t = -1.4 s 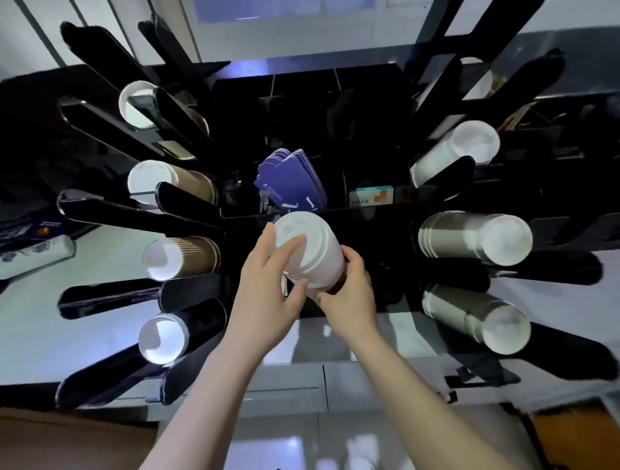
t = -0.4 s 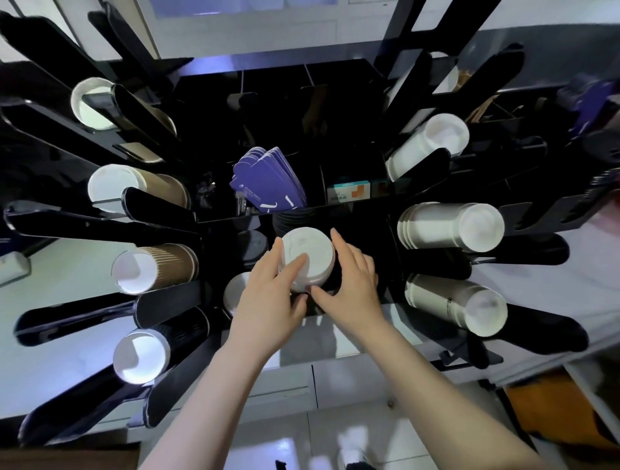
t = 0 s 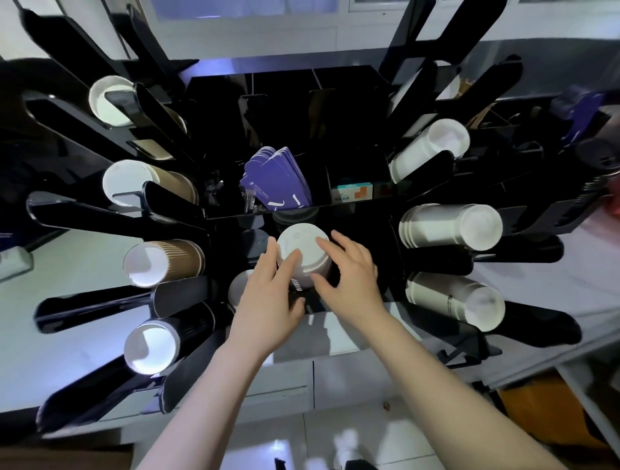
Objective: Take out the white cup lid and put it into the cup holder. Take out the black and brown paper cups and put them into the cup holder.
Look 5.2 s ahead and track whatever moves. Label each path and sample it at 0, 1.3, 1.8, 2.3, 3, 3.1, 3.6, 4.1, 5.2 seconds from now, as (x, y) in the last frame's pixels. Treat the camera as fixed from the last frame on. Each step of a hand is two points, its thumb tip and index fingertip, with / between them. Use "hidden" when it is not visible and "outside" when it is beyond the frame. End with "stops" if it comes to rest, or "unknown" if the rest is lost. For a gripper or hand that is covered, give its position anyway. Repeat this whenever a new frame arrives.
stack of white cup lids: (303, 252) (316, 253) stops
left hand: (301, 298)/(296, 247) outside outside outside outside outside outside outside outside
right hand: (314, 274)/(319, 235) outside outside outside outside outside outside outside outside

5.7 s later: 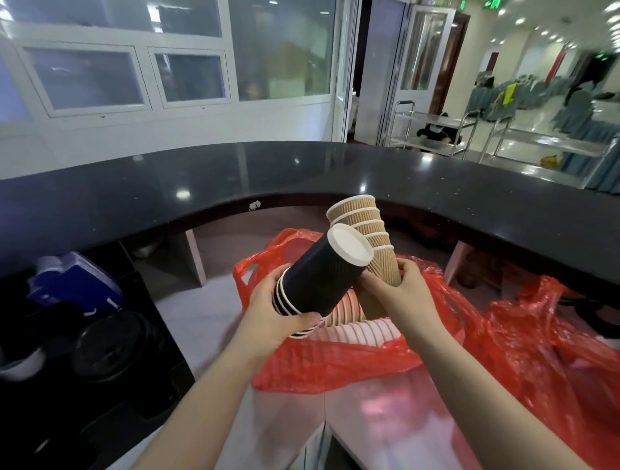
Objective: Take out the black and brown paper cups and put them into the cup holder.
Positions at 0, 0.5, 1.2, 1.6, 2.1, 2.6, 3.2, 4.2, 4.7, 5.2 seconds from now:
short stack of ribbed brown cups: (376, 247) (350, 254) outside hidden hidden hidden hidden hidden hidden hidden
stack of black paper cups: (323, 276) (299, 298) hidden hidden hidden hidden hidden hidden hidden hidden
left hand: (321, 320)/(299, 267) (316, 343)/(290, 291) unknown
right hand: (358, 271)/(384, 257) (342, 287)/(355, 264) outside unknown

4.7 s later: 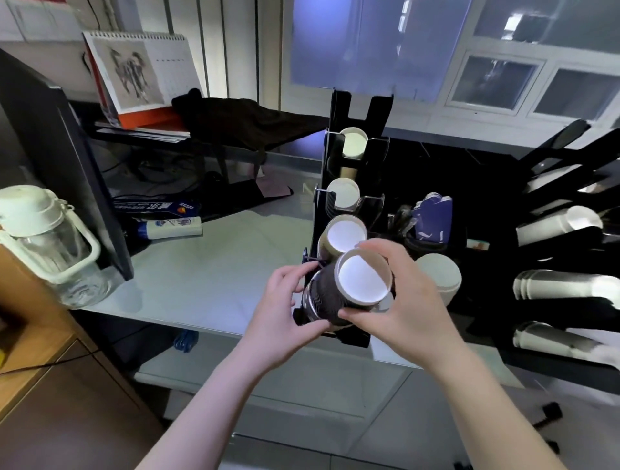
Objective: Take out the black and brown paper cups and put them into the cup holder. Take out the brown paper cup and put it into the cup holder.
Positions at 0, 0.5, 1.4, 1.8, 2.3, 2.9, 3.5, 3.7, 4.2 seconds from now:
stack of black paper cups: (347, 288) (329, 307) (316, 298) (316, 298) hidden hidden hidden hidden hidden
left hand: (331, 322)/(322, 262) (294, 326)/(287, 284) (461, 368)/(486, 325) outside outside outside outside outside outside
right hand: (339, 313)/(355, 247) (333, 329)/(333, 283) (510, 392)/(527, 364) outside outside outside outside outside outside

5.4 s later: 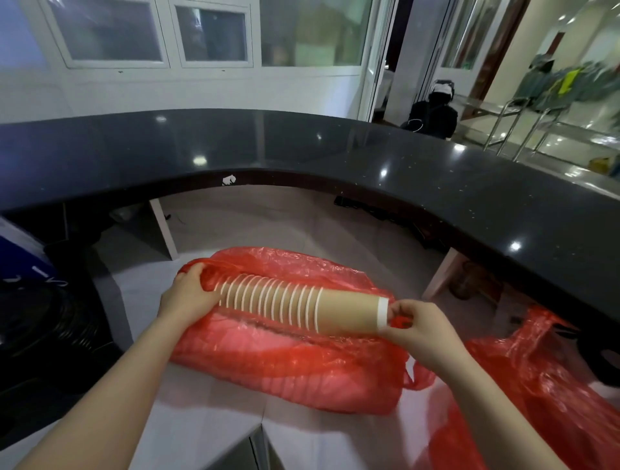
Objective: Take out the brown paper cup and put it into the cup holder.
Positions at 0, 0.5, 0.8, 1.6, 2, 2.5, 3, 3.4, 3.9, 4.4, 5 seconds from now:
tall stack of smooth brown cups: (300, 306) (314, 275) (335, 280) (365, 274) (341, 250) (129, 167) hidden hidden hidden hidden hidden
red plastic bag: (295, 339) (302, 349) (307, 361) (309, 366) stops
left hand: (220, 291)/(209, 264) (225, 291)/(212, 272) (209, 286)/(208, 281) (228, 287)/(225, 266) (195, 280)/(202, 247) outside unknown
right hand: (380, 331)/(389, 329) (385, 253)/(407, 237) (345, 282)/(355, 265) (415, 278)/(394, 266) (392, 250)/(364, 239) (204, 145)/(162, 147) unknown

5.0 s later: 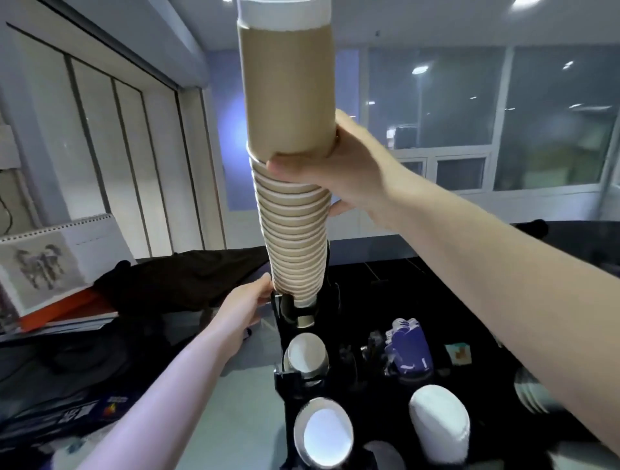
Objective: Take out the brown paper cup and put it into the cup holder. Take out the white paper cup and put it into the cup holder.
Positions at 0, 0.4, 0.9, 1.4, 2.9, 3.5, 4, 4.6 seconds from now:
tall stack of smooth brown cups: (291, 165) (292, 183) (297, 206) (302, 231) hidden hidden hidden hidden
left hand: (269, 274)/(288, 287) (271, 279)/(284, 292) (269, 284)/(278, 283) (275, 308)/(280, 276) outside outside outside outside
right hand: (265, 167)/(284, 134) (268, 182)/(290, 148) (276, 216)/(301, 171) (289, 266)/(309, 212) outside outside outside outside

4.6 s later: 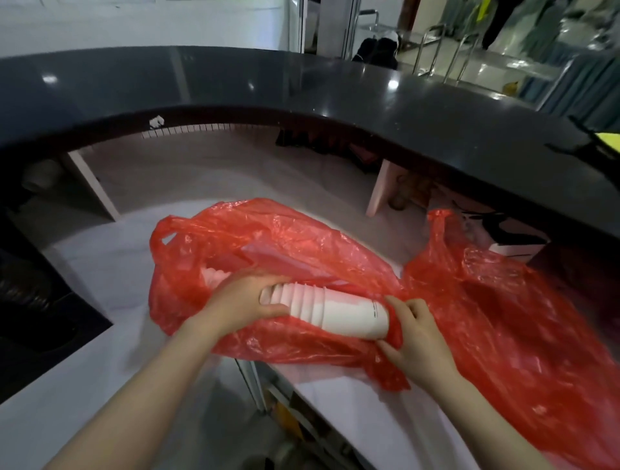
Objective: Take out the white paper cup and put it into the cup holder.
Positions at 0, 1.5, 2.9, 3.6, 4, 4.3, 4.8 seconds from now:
tall stack of white cups: (310, 303) (294, 266) (273, 217) (4, 188) hidden hidden hidden
red plastic bag: (276, 286) (270, 297) (253, 286) stops
left hand: (290, 308)/(293, 275) (171, 286)/(164, 249) (61, 215)/(117, 205) unknown
right hand: (377, 345)/(385, 298) (359, 266)/(362, 243) (377, 203)/(369, 205) (209, 126)/(205, 130) unknown

